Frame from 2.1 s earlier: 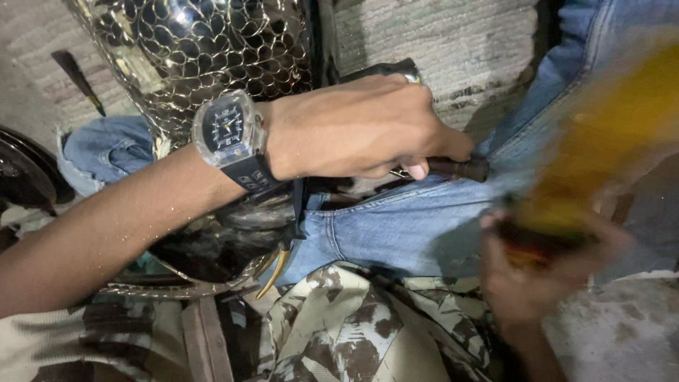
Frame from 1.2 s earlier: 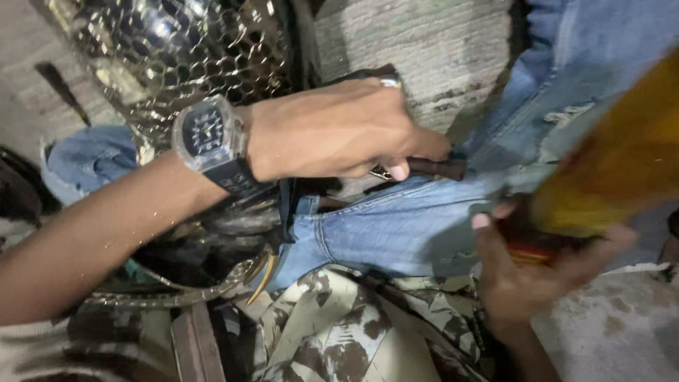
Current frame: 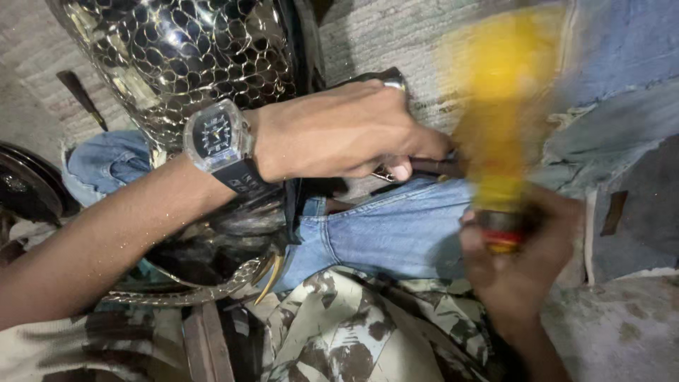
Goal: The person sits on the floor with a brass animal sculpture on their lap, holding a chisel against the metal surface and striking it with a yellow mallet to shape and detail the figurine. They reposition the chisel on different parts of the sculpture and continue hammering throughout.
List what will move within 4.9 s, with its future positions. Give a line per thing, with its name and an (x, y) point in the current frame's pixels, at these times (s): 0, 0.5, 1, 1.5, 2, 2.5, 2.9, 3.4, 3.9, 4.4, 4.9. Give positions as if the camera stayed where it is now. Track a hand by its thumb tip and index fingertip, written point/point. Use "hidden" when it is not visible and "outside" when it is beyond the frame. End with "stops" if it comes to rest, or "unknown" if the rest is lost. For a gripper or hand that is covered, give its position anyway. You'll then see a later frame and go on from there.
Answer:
yellow tape-wrapped mallet: (503, 129) (495, 126) (509, 126) (509, 133) (569, 142) (512, 143) (607, 192) (597, 170) (541, 135) (503, 135) (501, 131)
left hand: (402, 155)/(428, 153) (390, 155)/(404, 152) (409, 152)/(416, 152) (403, 148)/(415, 148) (405, 157)/(425, 149) (413, 148)/(427, 153) (415, 153)/(427, 154) (416, 153)/(435, 151) (427, 157)/(427, 159) (424, 158)/(429, 156) (432, 158)/(421, 159)
right hand: (483, 227)/(578, 196) (472, 214)/(553, 194) (467, 217)/(535, 201) (467, 219)/(537, 204) (475, 222)/(573, 210) (473, 225)/(565, 205) (479, 222)/(574, 206) (480, 221)/(573, 199) (479, 225)/(562, 206) (514, 237)/(539, 202) (531, 227)/(535, 202)

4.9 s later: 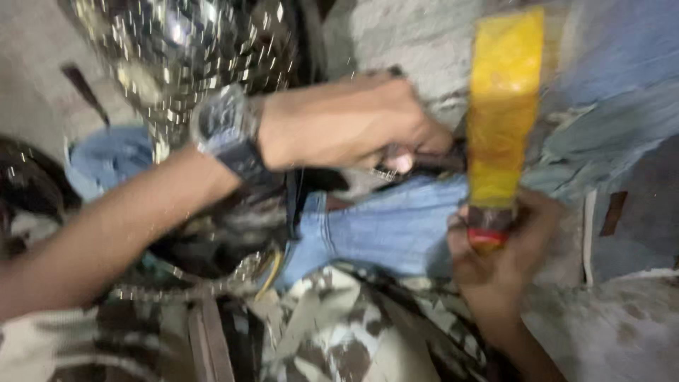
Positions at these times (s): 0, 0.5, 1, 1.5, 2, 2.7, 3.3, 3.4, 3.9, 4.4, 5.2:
yellow tape-wrapped mallet: (501, 129) (503, 139) (503, 144) (598, 129) (539, 107) (530, 105) (497, 108) (563, 105) (529, 106) (541, 106) (532, 110)
dark metal chisel: (421, 160) (420, 160) (424, 159) (423, 123) (424, 126) (428, 126) (426, 127) (427, 127) (423, 131) (425, 130) (420, 132)
left hand: (432, 155)/(421, 156) (422, 150)/(420, 156) (415, 139)/(430, 144) (420, 136)/(436, 115) (405, 131)/(400, 118) (417, 136)/(423, 115) (415, 135)/(420, 122) (414, 136)/(432, 120) (399, 134)/(407, 122) (417, 138)/(406, 119) (410, 143)/(412, 131)
right hand: (528, 226)/(533, 201) (467, 225)/(533, 203) (456, 230)/(517, 204) (479, 223)/(564, 191) (461, 212)/(537, 165) (471, 210)/(542, 172) (470, 219)/(526, 172) (469, 211)/(538, 169) (463, 213)/(523, 179) (468, 210)/(535, 165) (467, 219)/(527, 178)

